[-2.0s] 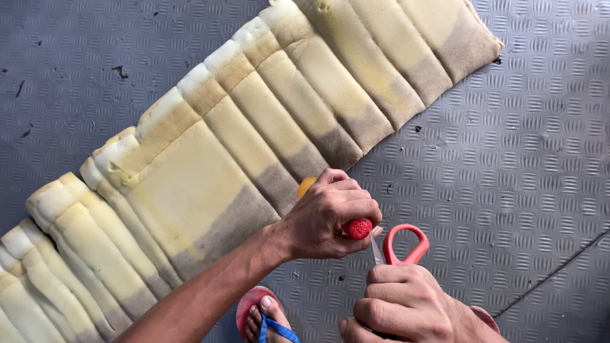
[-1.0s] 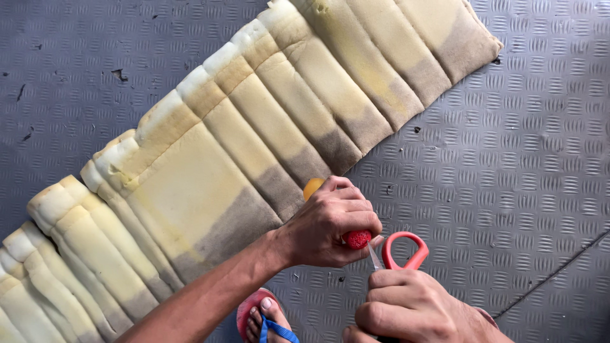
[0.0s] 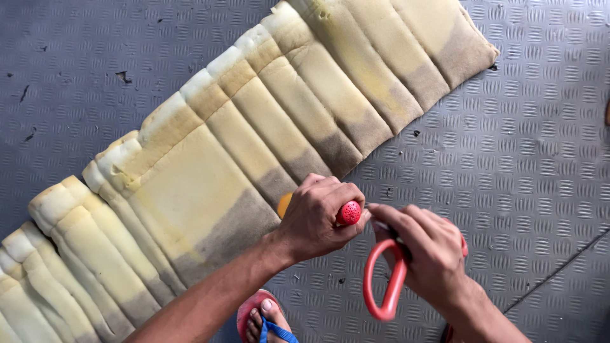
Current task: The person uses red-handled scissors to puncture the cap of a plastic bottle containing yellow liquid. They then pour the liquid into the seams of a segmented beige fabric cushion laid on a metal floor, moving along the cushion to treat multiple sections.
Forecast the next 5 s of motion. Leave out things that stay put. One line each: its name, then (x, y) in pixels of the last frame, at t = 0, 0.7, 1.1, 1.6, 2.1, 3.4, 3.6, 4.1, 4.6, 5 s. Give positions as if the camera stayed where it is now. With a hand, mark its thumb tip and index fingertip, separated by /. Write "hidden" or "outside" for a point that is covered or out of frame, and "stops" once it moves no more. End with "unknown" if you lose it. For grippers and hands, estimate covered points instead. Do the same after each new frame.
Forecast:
plastic bottle with red cap: (322, 209) (314, 205) (323, 206) (332, 208) (328, 199) (317, 191) (316, 198) (324, 199) (322, 198) (319, 197)
red-handled scissors: (403, 255) (392, 239) (404, 235) (417, 223) (415, 262) (414, 258) (411, 254) (400, 248) stops
left hand: (368, 215)/(357, 207) (374, 223)/(354, 206) (374, 215)/(360, 204) (376, 222)/(361, 208) (375, 227)/(363, 211) (373, 221)/(360, 208) (374, 206)/(362, 200) (374, 202)/(361, 194) (374, 201)/(358, 197) (372, 200)/(358, 197)
right hand: (373, 226)/(376, 205) (362, 233)/(372, 207) (385, 216)/(390, 203) (387, 224)/(394, 211) (378, 260)/(381, 218) (374, 263)/(371, 211) (377, 248)/(384, 219) (378, 249)/(386, 210) (375, 242)/(381, 210) (373, 241)/(379, 210)

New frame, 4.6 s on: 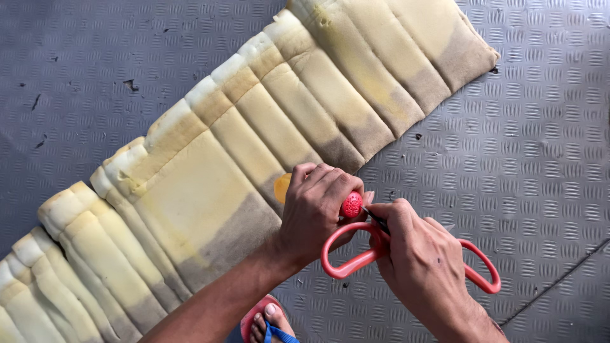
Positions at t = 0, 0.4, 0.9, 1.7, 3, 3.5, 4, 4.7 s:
plastic bottle with red cap: (320, 196) (318, 196) (315, 194) (323, 196) (321, 180) (318, 177) (317, 176) (314, 173)
red-handled scissors: (400, 245) (401, 245) (396, 242) (410, 214) (401, 269) stops
left hand: (371, 199)/(356, 195) (370, 199)/(355, 196) (365, 194)/(353, 189) (369, 203)/(354, 192) (366, 215)/(363, 197) (366, 214)/(361, 197) (363, 209)/(362, 196) (368, 214)/(362, 201)
right hand: (373, 240)/(378, 209) (371, 239)/(376, 208) (373, 239)/(376, 205) (374, 217)/(387, 197) (379, 235)/(364, 246) (377, 235)/(362, 243) (377, 236)/(362, 243) (377, 234)/(360, 235)

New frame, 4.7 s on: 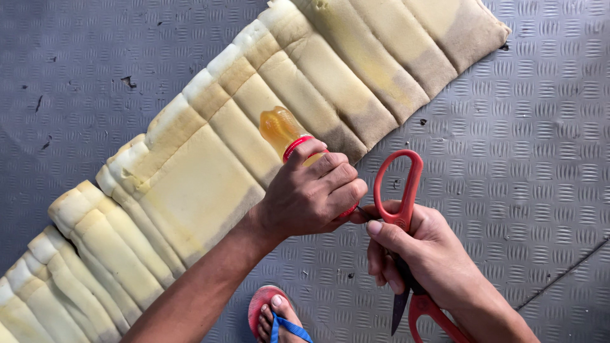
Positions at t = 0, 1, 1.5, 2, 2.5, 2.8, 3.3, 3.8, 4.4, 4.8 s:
plastic bottle with red cap: (308, 162) (318, 183) (316, 178) (319, 180) (317, 185) (317, 187) (322, 190) (333, 192) (331, 178) (334, 201)
red-handled scissors: (402, 258) (395, 254) (399, 253) (395, 253) (416, 227) (413, 221) (414, 226) (418, 224) (415, 216) (413, 206)
left hand: (366, 202)/(359, 189) (374, 208)/(355, 185) (374, 211)/(358, 182) (368, 203)/(359, 187) (371, 206)/(370, 180) (368, 211)/(373, 180) (368, 214)/(373, 182) (354, 217)/(369, 192) (363, 205)/(357, 149) (362, 219)/(361, 181)
right hand: (376, 222)/(359, 224) (374, 218)/(357, 213) (375, 218)/(358, 218) (375, 218)/(364, 215) (375, 210)/(376, 202) (377, 207)/(380, 204) (378, 209)/(377, 202) (386, 206)/(387, 203) (375, 199)/(376, 180) (380, 185)/(380, 192)

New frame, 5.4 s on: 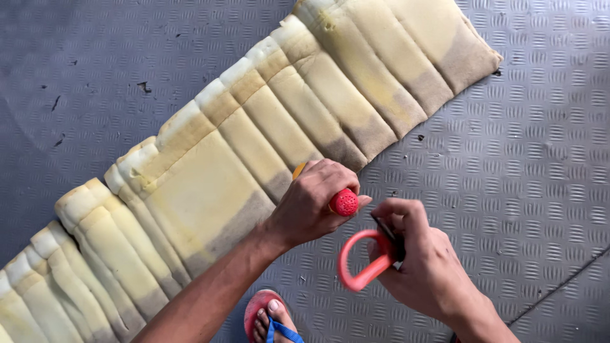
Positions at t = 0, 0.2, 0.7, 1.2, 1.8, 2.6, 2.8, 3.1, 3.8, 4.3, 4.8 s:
plastic bottle with red cap: (327, 190) (326, 182) (320, 179) (310, 176) (292, 177) (322, 185) (319, 181) (321, 176) (317, 174) stops
red-handled scissors: (393, 251) (396, 255) (397, 256) (395, 258) (385, 233) (398, 232) (398, 250) (383, 264) (383, 262) (381, 258) (380, 257)
left hand: (366, 204)/(352, 190) (371, 198)/(355, 185) (368, 193)/(362, 187) (356, 190)/(352, 187) (350, 193)/(340, 195) (369, 194)/(356, 181) (359, 198)/(355, 175) (371, 193)/(356, 176) (366, 194)/(357, 178) (360, 188)/(351, 175) (362, 188)/(349, 176)
right hand: (374, 250)/(387, 210) (360, 253)/(371, 219) (364, 245)/(375, 217) (362, 249)/(369, 216) (369, 236)/(371, 210) (398, 243)/(393, 189) (392, 253)/(393, 192) (370, 275)/(372, 217) (366, 276)/(367, 216) (362, 269)/(367, 208) (361, 267)/(365, 208)

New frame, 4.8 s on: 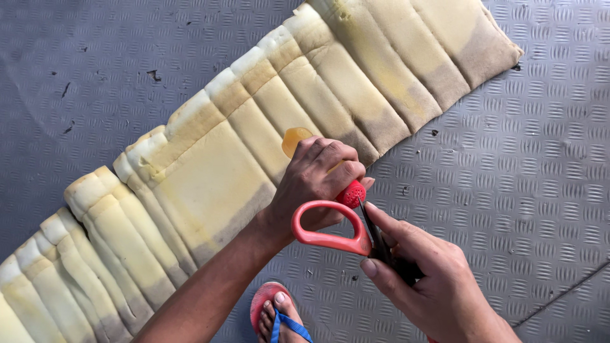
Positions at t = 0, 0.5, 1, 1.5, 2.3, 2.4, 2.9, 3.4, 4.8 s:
plastic bottle with red cap: (324, 168) (324, 167) (320, 164) (319, 160) (330, 177) (330, 175) (328, 170) (316, 150) (322, 179)
red-handled scissors: (387, 255) (387, 255) (390, 254) (383, 253) (422, 250) (419, 252) (415, 253) (416, 254) (382, 258)
left hand: (370, 185)/(358, 172) (369, 186)/(356, 176) (367, 189)/(357, 177) (355, 199)/(354, 187) (369, 185)/(359, 175) (368, 187)/(359, 175) (365, 191)/(362, 175) (356, 183)/(355, 177) (357, 191)/(343, 182)
right hand: (367, 265)/(373, 205) (368, 262)/(376, 204) (375, 266)/(372, 207) (367, 263)/(365, 211) (430, 228)/(392, 217) (424, 230)/(387, 224) (420, 230)/(388, 234) (419, 234)/(390, 232) (365, 267)/(367, 212)

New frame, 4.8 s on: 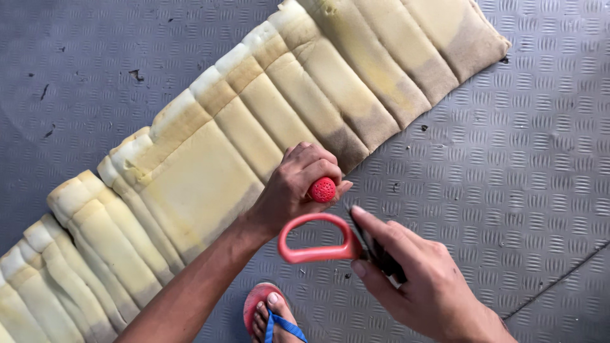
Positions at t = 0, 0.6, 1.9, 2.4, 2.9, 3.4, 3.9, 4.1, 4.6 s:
plastic bottle with red cap: (314, 177) (316, 166) (324, 193) (321, 180) (320, 177) (318, 177) (297, 158) (310, 172) (304, 163)
red-handled scissors: (376, 255) (375, 254) (423, 244) (410, 250) (401, 253) (397, 252) (390, 250) (397, 235) (565, 161)
left hand: (350, 188)/(335, 180) (363, 195)/(350, 181) (323, 172)/(307, 157) (356, 193)/(355, 174) (350, 190)/(348, 172) (350, 197)/(349, 172) (340, 183)/(346, 171) (343, 175)/(337, 161) (330, 163)/(312, 154)
right hand: (359, 265)/(359, 210) (359, 261)/(360, 207) (447, 220)/(390, 194) (429, 235)/(386, 194) (412, 231)/(372, 217) (408, 229)/(368, 217) (387, 231)/(365, 221) (385, 221)/(387, 178) (543, 160)/(557, 146)

